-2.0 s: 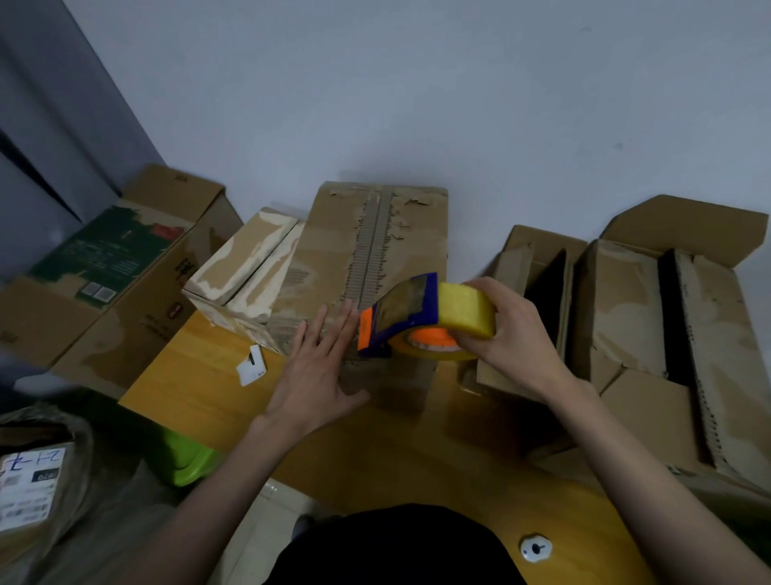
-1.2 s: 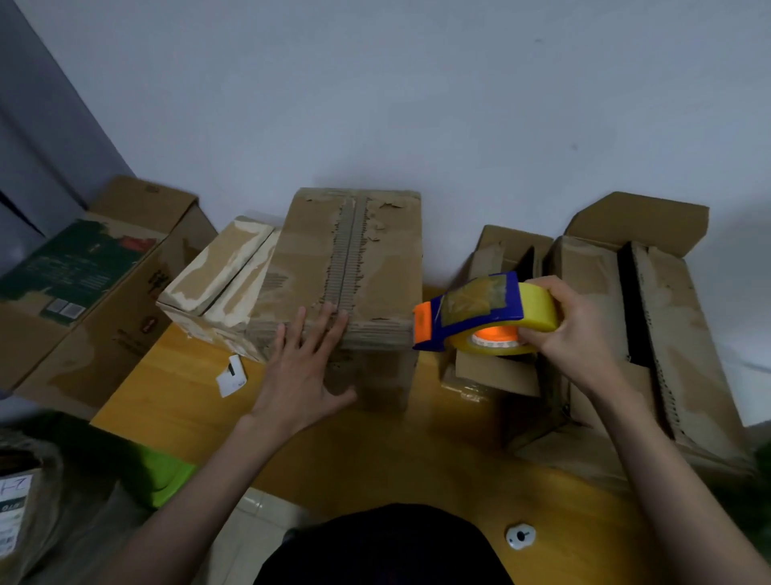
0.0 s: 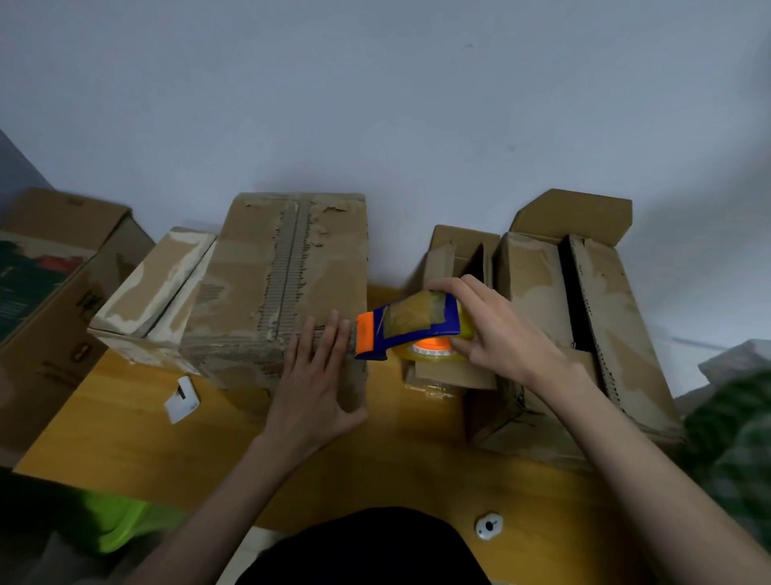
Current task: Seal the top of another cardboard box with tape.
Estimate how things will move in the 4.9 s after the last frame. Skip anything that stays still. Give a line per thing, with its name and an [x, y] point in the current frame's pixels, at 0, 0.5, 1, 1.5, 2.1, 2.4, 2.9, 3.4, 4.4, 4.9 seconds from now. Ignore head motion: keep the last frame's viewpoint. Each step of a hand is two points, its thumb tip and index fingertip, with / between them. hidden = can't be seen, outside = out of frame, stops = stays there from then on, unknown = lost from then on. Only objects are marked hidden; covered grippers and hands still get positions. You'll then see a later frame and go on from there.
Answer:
blue and orange tape dispenser with tape roll: [416, 326] [463, 330] [449, 331] [415, 345] [404, 345] [421, 385] [431, 399] [409, 474] [415, 480] [420, 485]
left hand: [370, 407]/[342, 324] [369, 411]/[343, 325] [366, 411]/[348, 326] [367, 413]/[350, 329] [365, 417]/[350, 329] [364, 412]/[349, 325] [358, 392]/[352, 320] [356, 403]/[352, 323] stops
right hand: [441, 338]/[430, 282] [491, 343]/[484, 290] [475, 344]/[460, 289] [438, 322]/[409, 283] [411, 304]/[369, 278] [434, 356]/[399, 317] [457, 402]/[444, 351] [432, 484]/[435, 446] [439, 472]/[443, 464] [372, 381]/[376, 343]

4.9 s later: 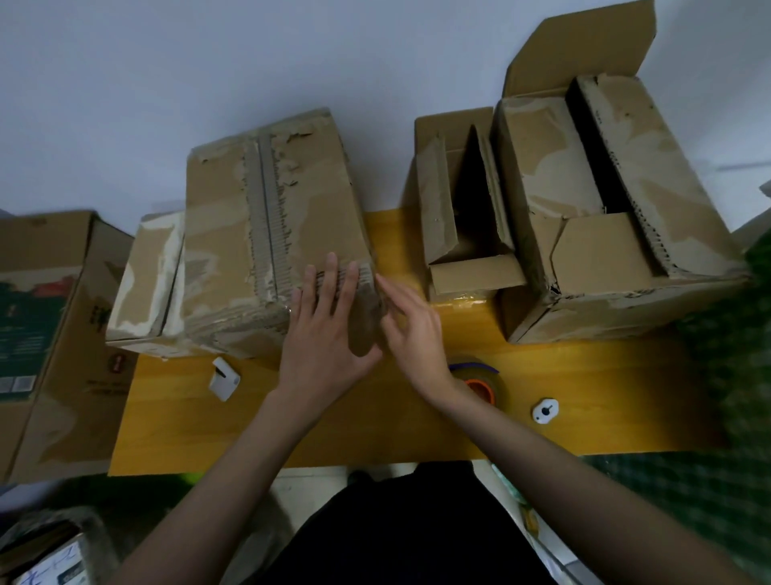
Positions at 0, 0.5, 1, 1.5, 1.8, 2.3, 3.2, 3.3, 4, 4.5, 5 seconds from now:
left hand: [383, 341]/[351, 264] [367, 322]/[346, 263] [359, 312]/[347, 265] [352, 291]/[345, 276] [340, 296]/[334, 291] [263, 321]/[241, 323] [196, 341]/[183, 337] [196, 337]/[186, 336] [200, 321]/[191, 332] [219, 310]/[209, 293] [249, 305]/[227, 269]
right hand: [390, 314]/[383, 273] [372, 274]/[369, 266] [371, 284]/[378, 284] [362, 296]/[369, 289] [366, 284]/[371, 287] [368, 286]/[373, 290] [370, 287]/[354, 285] [367, 286]/[356, 281] [340, 277]/[348, 282] [347, 267]/[367, 266] [347, 261]/[359, 261]

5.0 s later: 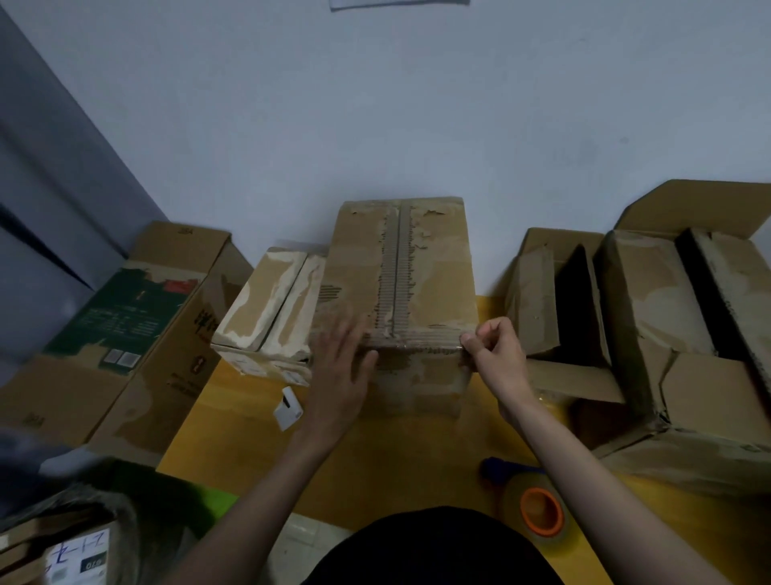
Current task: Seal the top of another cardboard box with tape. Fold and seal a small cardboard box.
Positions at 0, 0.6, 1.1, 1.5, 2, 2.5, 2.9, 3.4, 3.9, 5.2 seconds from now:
small narrow cardboard box: [558, 316] [558, 316] [558, 316] [558, 316] [558, 316] [558, 316] [558, 316] [558, 316] [557, 321] [515, 333]
left hand: [374, 348]/[363, 312] [312, 325]/[310, 312] [354, 345]/[354, 316] [389, 358]/[400, 324] [419, 370]/[426, 325] [398, 359]/[405, 316] [429, 336]/[431, 314] [544, 311]/[547, 298] [572, 298]/[568, 296] [535, 294]/[531, 268]
right hand: [464, 333]/[475, 335] [467, 327]/[477, 340] [462, 343]/[461, 338] [477, 344]/[465, 326] [460, 349]/[472, 347] [438, 346]/[445, 344] [462, 336]/[460, 335] [572, 318]/[567, 310] [580, 320]/[588, 296] [555, 415]/[545, 327]

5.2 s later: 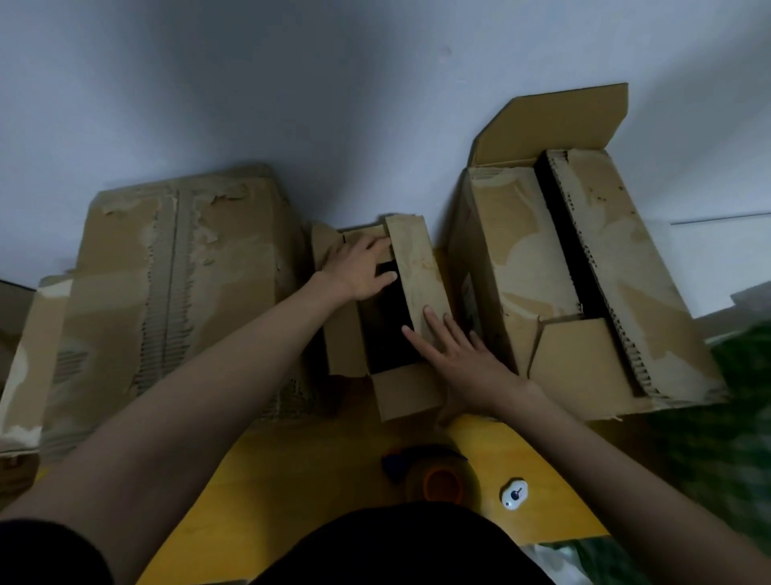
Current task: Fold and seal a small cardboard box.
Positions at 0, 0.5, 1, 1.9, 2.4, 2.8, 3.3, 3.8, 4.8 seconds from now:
blue and orange tape dispenser with tape roll: [436, 478] [436, 478] [436, 478] [435, 480] [434, 484] [487, 515] [499, 484] [497, 474] [503, 483]
small narrow cardboard box: [388, 316] [391, 305] [395, 290] [397, 327] [387, 350] [394, 402] [405, 459] [426, 513] [418, 513]
left hand: [396, 273]/[388, 236] [436, 257]/[408, 215] [384, 222]/[355, 189] [417, 340]/[400, 295] [405, 360]/[388, 312] [390, 401]/[395, 370] [374, 476]/[405, 418] [413, 517]/[425, 458] [415, 425]/[418, 431]
right hand: [433, 420]/[408, 321] [427, 333]/[446, 293] [399, 327]/[418, 283] [457, 479]/[454, 446] [461, 490]/[466, 470] [507, 559]/[518, 501] [513, 529]/[542, 489] [511, 519]/[538, 477] [510, 540]/[547, 491]

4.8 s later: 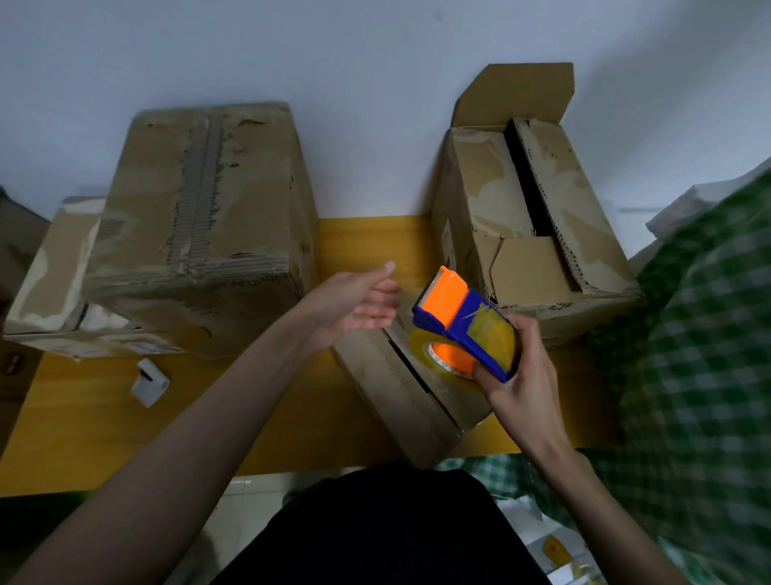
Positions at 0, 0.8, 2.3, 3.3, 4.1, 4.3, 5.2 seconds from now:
blue and orange tape dispenser with tape roll: [464, 330] [450, 348] [408, 343] [409, 343] [407, 312] [412, 301] [455, 357]
small narrow cardboard box: [407, 380] [407, 380] [407, 380] [384, 367] [387, 345] [388, 332] [398, 325]
left hand: [398, 270]/[399, 291] [390, 301]/[398, 304] [356, 293]/[354, 298] [359, 299]/[353, 293] [374, 276]/[371, 287] [383, 266]/[375, 277] [387, 273]/[378, 273]
right hand: [467, 365]/[495, 318] [456, 384]/[483, 324] [402, 382]/[427, 324] [405, 374]/[430, 321] [404, 353]/[427, 298] [408, 344]/[431, 286] [452, 404]/[488, 390]

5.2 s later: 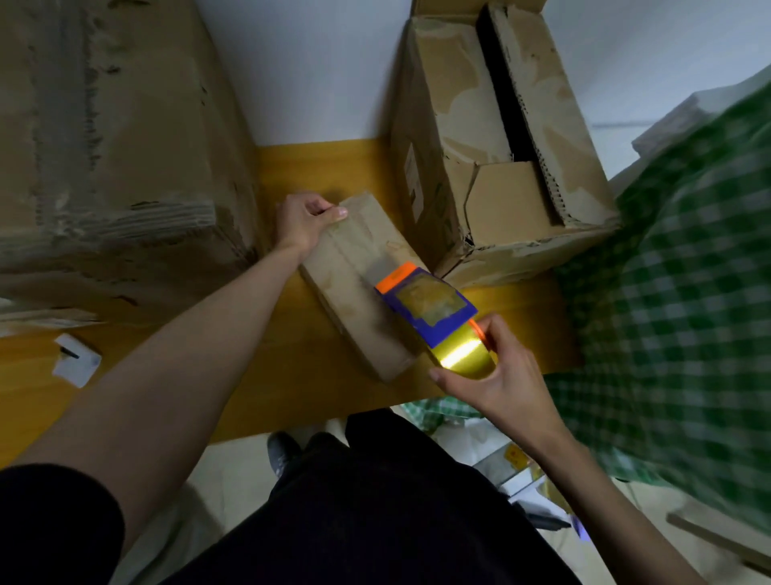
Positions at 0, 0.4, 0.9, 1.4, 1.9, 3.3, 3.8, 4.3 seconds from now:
blue and orange tape dispenser with tape roll: [434, 318] [438, 333] [436, 343] [436, 338] [391, 254] [399, 273] [420, 294] [438, 313]
small narrow cardboard box: [364, 277] [373, 284] [366, 292] [361, 291] [335, 219] [338, 195] [340, 199] [341, 204]
left hand: [345, 214]/[335, 214] [346, 226]/[351, 214] [358, 277]/[365, 230] [364, 284]/[371, 247] [342, 205]/[341, 175] [374, 221]/[348, 167] [381, 235]/[350, 168] [381, 235]/[350, 168]
right hand: [432, 370]/[469, 348] [438, 383]/[459, 355] [433, 386]/[458, 360] [435, 375]/[457, 355] [378, 296]/[411, 270] [388, 321]/[410, 291] [404, 335]/[434, 299] [427, 349]/[462, 273]

